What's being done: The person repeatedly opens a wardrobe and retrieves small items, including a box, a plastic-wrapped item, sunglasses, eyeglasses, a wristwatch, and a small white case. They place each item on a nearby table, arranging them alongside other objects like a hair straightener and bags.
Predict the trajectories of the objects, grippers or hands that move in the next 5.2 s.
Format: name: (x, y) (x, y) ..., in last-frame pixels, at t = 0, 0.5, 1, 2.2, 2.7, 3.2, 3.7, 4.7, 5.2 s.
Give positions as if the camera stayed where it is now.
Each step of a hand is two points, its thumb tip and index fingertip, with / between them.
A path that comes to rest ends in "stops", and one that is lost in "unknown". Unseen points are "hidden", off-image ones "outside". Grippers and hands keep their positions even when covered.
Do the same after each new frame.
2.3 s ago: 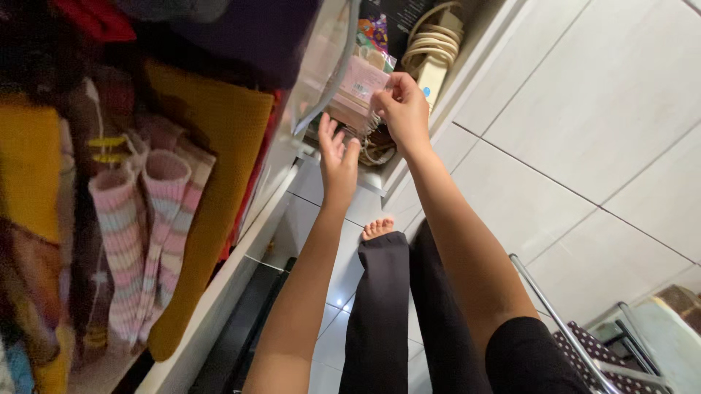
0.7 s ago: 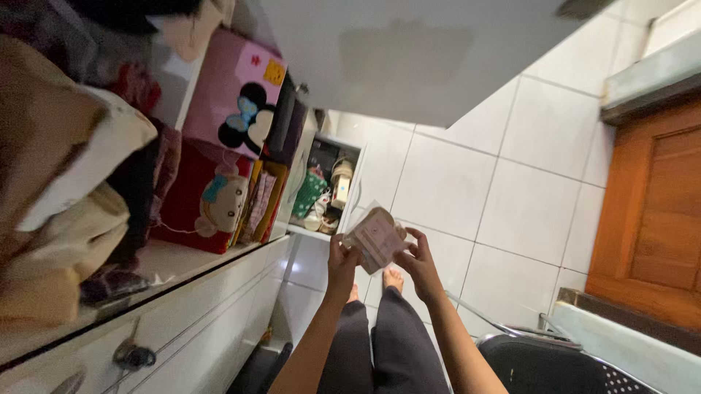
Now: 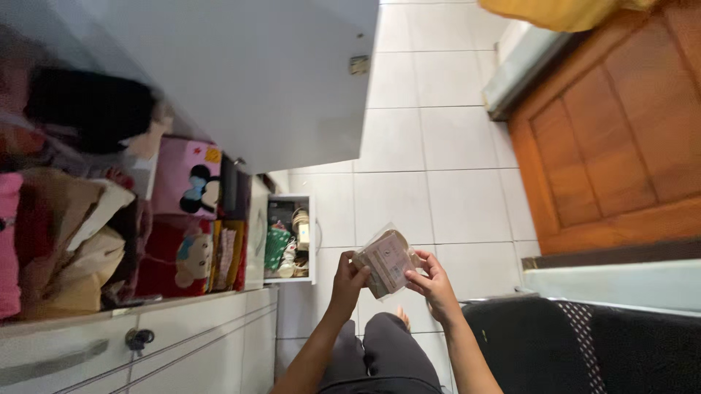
pink plastic-wrapped packet: (387, 263) (475, 299) (577, 384) outside outside outside outside outside outside
left hand: (367, 268)/(361, 257) (469, 307)/(466, 293) outside/(596, 389) outside outside outside outside outside outside
right hand: (407, 272)/(411, 253) (520, 330)/(523, 310) outside outside outside outside outside outside outside

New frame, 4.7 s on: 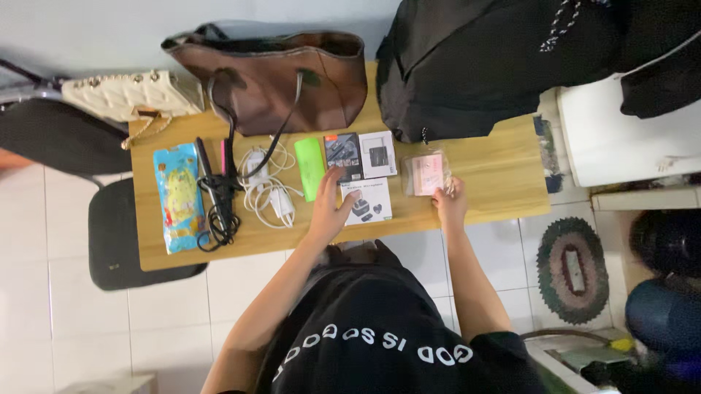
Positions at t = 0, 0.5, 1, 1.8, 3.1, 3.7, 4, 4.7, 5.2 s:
left hand: (356, 195)/(342, 171) (361, 207)/(346, 185) (333, 225)/(306, 207) (169, 334)/(125, 341) outside outside outside outside outside
right hand: (437, 189)/(447, 178) (438, 191)/(453, 175) (384, 190)/(385, 165) (177, 300)/(155, 274) outside outside outside outside outside

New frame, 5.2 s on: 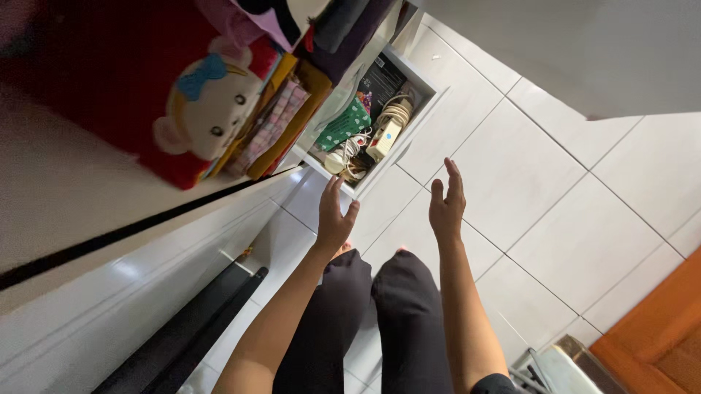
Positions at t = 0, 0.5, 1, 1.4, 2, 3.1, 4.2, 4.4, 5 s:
white wardrobe drawer: (372, 124) (372, 124) (373, 126) (370, 126) (350, 105) (350, 117) stops
left hand: (356, 203)/(341, 178) (381, 176)/(370, 145) (390, 166)/(382, 130) (388, 167)/(379, 133) (349, 151)/(341, 127) (365, 149)/(356, 125) (488, 164)/(503, 114) (531, 180)/(560, 116) unknown
right hand: (437, 179)/(448, 158) (420, 143)/(431, 135) (408, 143)/(415, 128) (410, 139)/(417, 127) (363, 102)/(376, 91) (397, 102)/(408, 88) (549, 167)/(583, 154) (612, 183)/(661, 167) unknown

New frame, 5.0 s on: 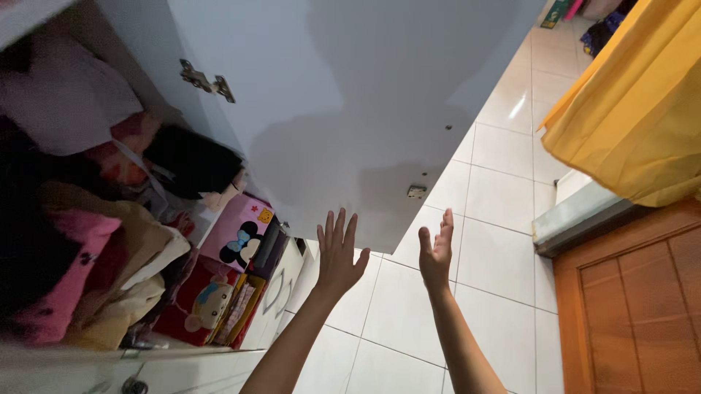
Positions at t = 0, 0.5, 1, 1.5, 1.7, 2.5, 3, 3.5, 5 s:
pink-tinted sunglasses: hidden outside outside outside outside outside outside (130, 49) (445, 341)
left hand: (367, 250)/(353, 215) (360, 252)/(337, 209) (281, 284)/(235, 243) (89, 225)/outside (9, 179)/outside outside outside (74, 149)/outside (412, 315)/(416, 320)
right hand: (422, 227)/(448, 209) (432, 215)/(462, 177) (352, 231)/(367, 179) (152, 138)/(152, 79) (57, 44)/outside outside outside (179, 53)/(167, 36) (483, 365)/(479, 342)

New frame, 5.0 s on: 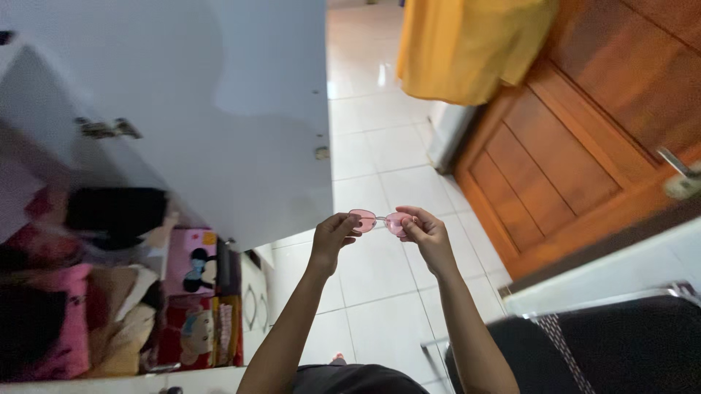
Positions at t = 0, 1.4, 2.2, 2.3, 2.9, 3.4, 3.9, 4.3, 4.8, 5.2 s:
pink-tinted sunglasses: (380, 221) outside outside outside outside outside outside outside outside outside
left hand: (353, 217)/(358, 222) outside outside outside outside outside outside outside outside outside
right hand: (405, 218)/(398, 209) outside outside outside outside outside outside outside outside outside

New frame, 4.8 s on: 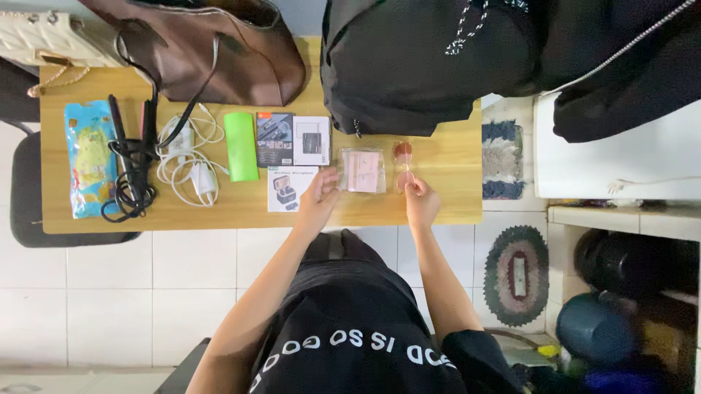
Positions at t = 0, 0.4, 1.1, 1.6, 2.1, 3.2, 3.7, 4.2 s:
left hand: (338, 190)/(334, 170) (338, 196)/(332, 173) (278, 231)/(244, 211) (164, 293)/(113, 287) (33, 390)/outside outside outside outside
right hand: (409, 183)/(412, 179) (409, 185)/(421, 175) (314, 207)/(313, 178) (179, 274)/(154, 243) (39, 373)/outside outside outside outside

